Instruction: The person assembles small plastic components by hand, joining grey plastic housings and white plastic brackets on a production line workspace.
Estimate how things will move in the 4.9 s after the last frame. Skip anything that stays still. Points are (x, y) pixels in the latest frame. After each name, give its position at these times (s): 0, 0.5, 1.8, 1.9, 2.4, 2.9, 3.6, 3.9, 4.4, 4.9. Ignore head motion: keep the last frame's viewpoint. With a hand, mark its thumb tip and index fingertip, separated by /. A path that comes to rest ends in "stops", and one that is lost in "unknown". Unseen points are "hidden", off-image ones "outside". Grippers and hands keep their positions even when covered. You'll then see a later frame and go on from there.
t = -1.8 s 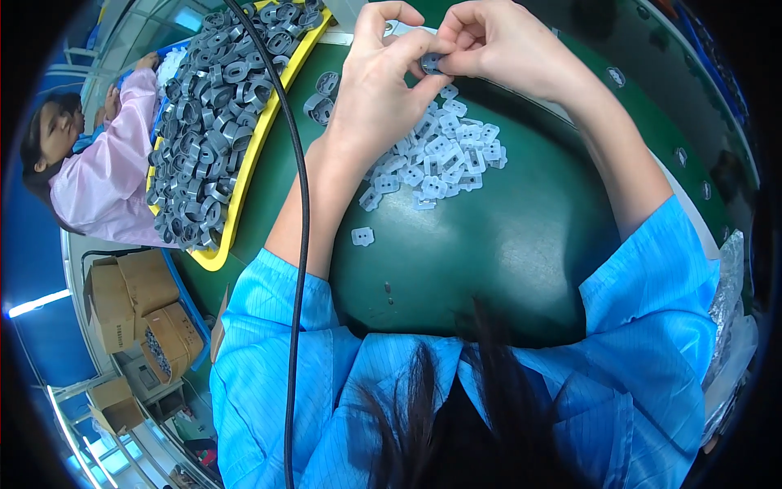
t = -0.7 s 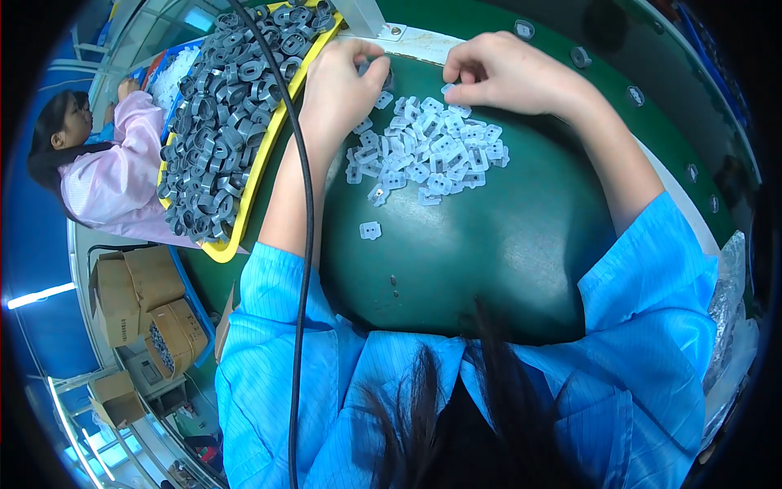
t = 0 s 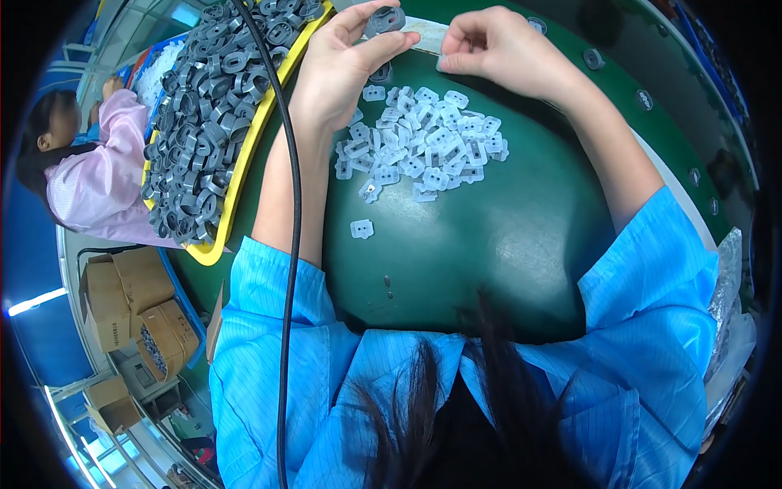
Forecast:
grey plastic housing: (384, 21) (424, 20) (469, 13) (493, 15) (603, 73) stops
grey plastic housing: hidden (405, 31) (389, 21) (366, 21) (362, 29) (397, 28) (428, 44) (418, 38) (418, 43) (437, 48)
white plastic bracket: (441, 64) (429, 21) hidden hidden hidden hidden hidden hidden hidden hidden
white plastic bracket: hidden hidden (455, 98) (455, 98) (444, 85) (433, 86) (430, 44) (419, 38) (428, 42) (437, 47)
left hand: (408, 34)/(398, 9) (431, 39)/(408, 12) (377, 26)/(380, 10) (362, 23)/(364, 9) (390, 32)/(372, 12) (416, 46)/(398, 19) (441, 66)/(431, 31) (445, 54)/(419, 26) (448, 56)/(422, 26) (446, 59)/(452, 8)
right hand: (444, 62)/(450, 58) (429, 20)/(433, 22) (461, 12)/(463, 1) (486, 12)/outside (460, 85)/(444, 70) (438, 86)/(452, 79) (435, 41)/(446, 34) (432, 37)/(440, 29) (430, 40)/(443, 35) (443, 41)/(435, 40)

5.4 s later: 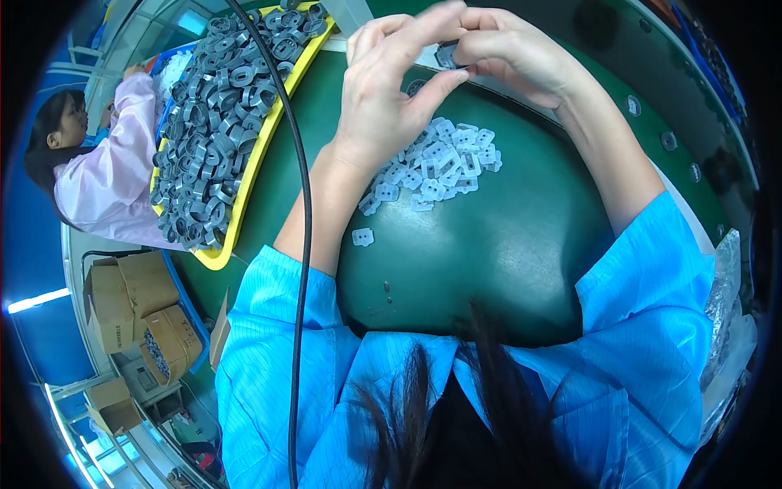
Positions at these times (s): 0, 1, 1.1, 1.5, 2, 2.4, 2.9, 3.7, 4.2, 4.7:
grey plastic housing: (448, 55) hidden hidden hidden hidden (562, 56) stops
grey plastic housing: (417, 89) (378, 36) (345, 51) (414, 158) (375, 46) (415, 42) (419, 41) (443, 48) (514, 27) hidden
white plastic bracket: hidden (460, 81) (455, 70) (458, 75) (455, 73) (420, 40) (420, 41) hidden hidden hidden
left hand: (462, 75)/(470, 21) (359, 18)/(372, 26) (339, 31)/(349, 36) (439, 172)/(421, 143) (394, 41)/(390, 26) (433, 57)/(417, 25) (433, 55)/(430, 19) (449, 63)/(451, 15) (247, 58)/(280, 9) (242, 66)/(266, 34)
right hand: (444, 49)/(434, 44) (465, 93)/(449, 57) (460, 77)/(448, 48) (471, 60)/(463, 50) (462, 74)/(477, 68) (426, 36)/(429, 42) (433, 33)/(431, 27) (451, 41)/(431, 26) (514, 24)/(514, 11) (505, 11)/outside

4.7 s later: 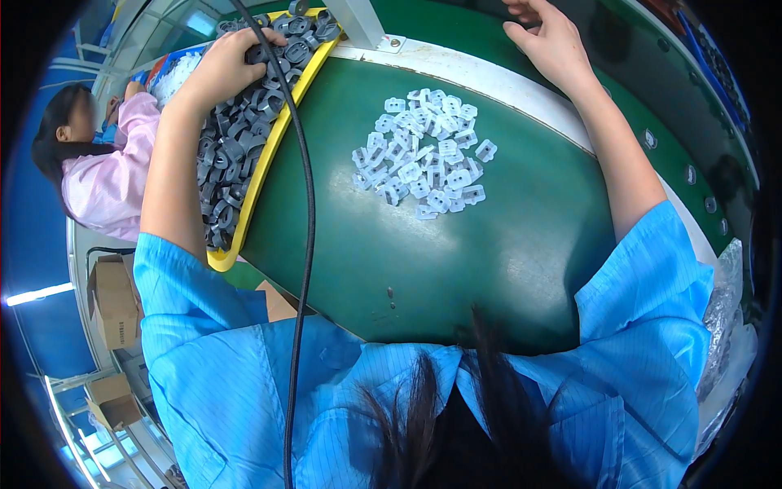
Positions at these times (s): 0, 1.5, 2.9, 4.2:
grey plastic housing: hidden (493, 51) (446, 42) (457, 38)
grey plastic housing: hidden (465, 46) (419, 56) (422, 44)
handful of grey plastic housings: (260, 55) (388, 88) hidden hidden
left hand: (254, 70)/(278, 39) (390, 95)/(369, 71) (448, 55)/(441, 24) (432, 41)/(433, 28)
right hand: (512, 21)/(514, 3) (488, 54)/(492, 44) (458, 35)/(465, 38) (456, 37)/(451, 31)

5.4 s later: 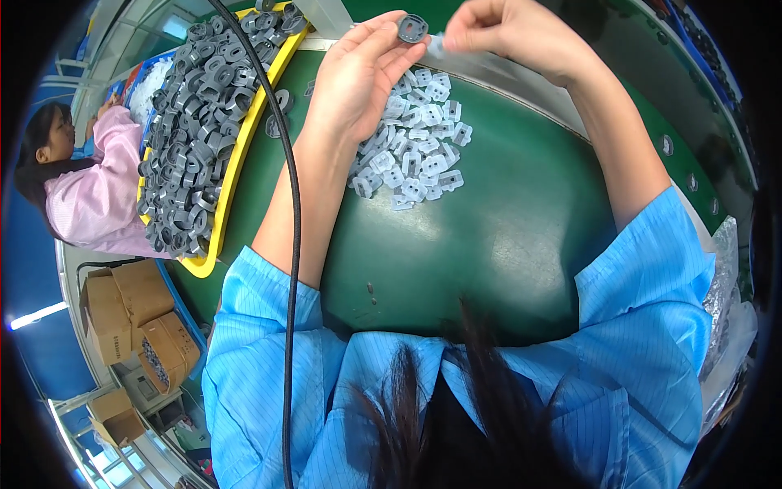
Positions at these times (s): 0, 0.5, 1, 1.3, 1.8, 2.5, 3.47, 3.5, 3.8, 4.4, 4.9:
grey plastic housing: (412, 28) (420, 36) (428, 55) (426, 34) (460, 20) (442, 55) (549, 65) (553, 66) (587, 74) stops
grey plastic housing: hidden hidden hidden hidden hidden hidden (381, 16) (380, 17) (389, 24) (415, 26) (424, 36)
grey plastic housing: hidden hidden hidden hidden hidden hidden (354, 40) (354, 40) (369, 50) (402, 55) (407, 61)
white plastic bracket: (437, 45) (433, 50) (428, 55) (426, 34) hidden hidden hidden hidden hidden hidden hidden
white plastic bracket: hidden hidden hidden hidden hidden hidden (454, 85) (452, 85) (458, 87) (419, 24) (426, 36)
left hand: (385, 21)/(404, 17) (400, 28)/(416, 23) (418, 36)/(427, 39) (408, 25)/(418, 28) (349, 30)/(347, 15) (416, 31)/(425, 32) (386, 33)/(377, 11) (383, 35)/(377, 13) (362, 23)/(385, 11) (390, 25)/(409, 14) (406, 31)/(420, 21)
right hand: (449, 45)/(454, 46) (433, 31)/(442, 22) (437, 56)/(442, 48) (432, 34)/(431, 29) (458, 18)/(458, 3) (439, 49)/(431, 27) (466, 95)/(461, 77) (468, 94)/(463, 76) (465, 89)/(453, 71) (420, 24)/(421, 29) (425, 29)/(425, 33)

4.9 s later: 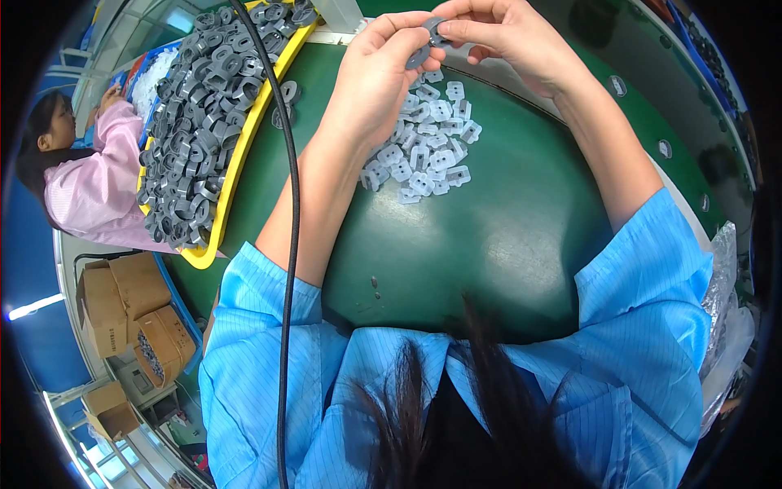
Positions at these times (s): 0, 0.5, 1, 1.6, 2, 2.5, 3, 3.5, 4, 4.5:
grey plastic housing: (436, 31) (436, 41) (447, 22) (639, 105) stops
grey plastic housing: (418, 55) (414, 52) (395, 35) (373, 18) (399, 20) (420, 26) (413, 28) (428, 35) (428, 30) (440, 48)
white plastic bracket: hidden hidden hidden (413, 79) (446, 61) (443, 7) (419, 28) (429, 35) (430, 32) (439, 48)
left hand: (419, 26)/(432, 16) (423, 25)/(429, 27) (408, 16)/(427, 12) (355, 10)/(368, 5) (377, 11)/(396, 6) (394, 18)/(411, 10) (391, 17)/(410, 7) (405, 25)/(425, 15) (411, 22)/(423, 15) (424, 30)/(440, 30)
right hand: (436, 25)/(437, 28) (450, 43)/(450, 34) (443, 21)/(442, 7) (416, 62)/(418, 46) (444, 57)/(437, 50) (441, 8)/(446, 10) (433, 33)/(428, 24) (441, 35)/(446, 33) (433, 21)/(434, 25) (446, 48)/(454, 46)

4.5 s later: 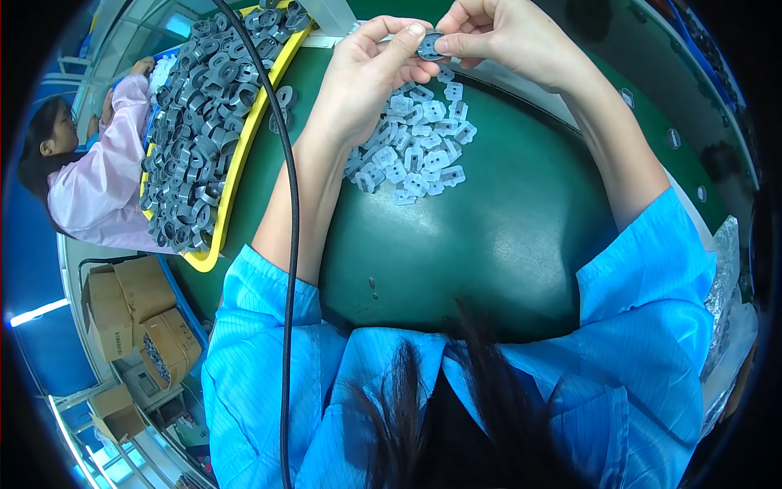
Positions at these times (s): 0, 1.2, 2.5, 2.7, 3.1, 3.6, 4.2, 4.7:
grey plastic housing: (431, 46) (424, 43) (509, 23) (519, 21) (519, 21) (519, 21) (519, 21) hidden
grey plastic housing: hidden hidden (320, 82) (332, 82) (357, 14) (392, 23) (417, 27) (423, 30)
grey plastic housing: hidden hidden (313, 102) (321, 84) (347, 35) (373, 48) (400, 55) (394, 41)
white plastic bracket: hidden (444, 71) (444, 71) (449, 73) (429, 67) (436, 50) (416, 28) (422, 29)
left hand: (415, 29)/(432, 29) (418, 20)/(418, 29) (328, 79)/(307, 57) (338, 85)/(327, 69) (331, 3)/outside (366, 13)/(392, 20) (393, 15)/(419, 21) (391, 13)/(405, 18)
right hand: (439, 46)/(446, 44) (432, 43)/(438, 37) (455, 66)/(440, 51) (456, 77)/(442, 64) (428, 68)/(427, 56) (434, 52)/(445, 48) (421, 18)/(424, 18) (432, 27)/(428, 27)

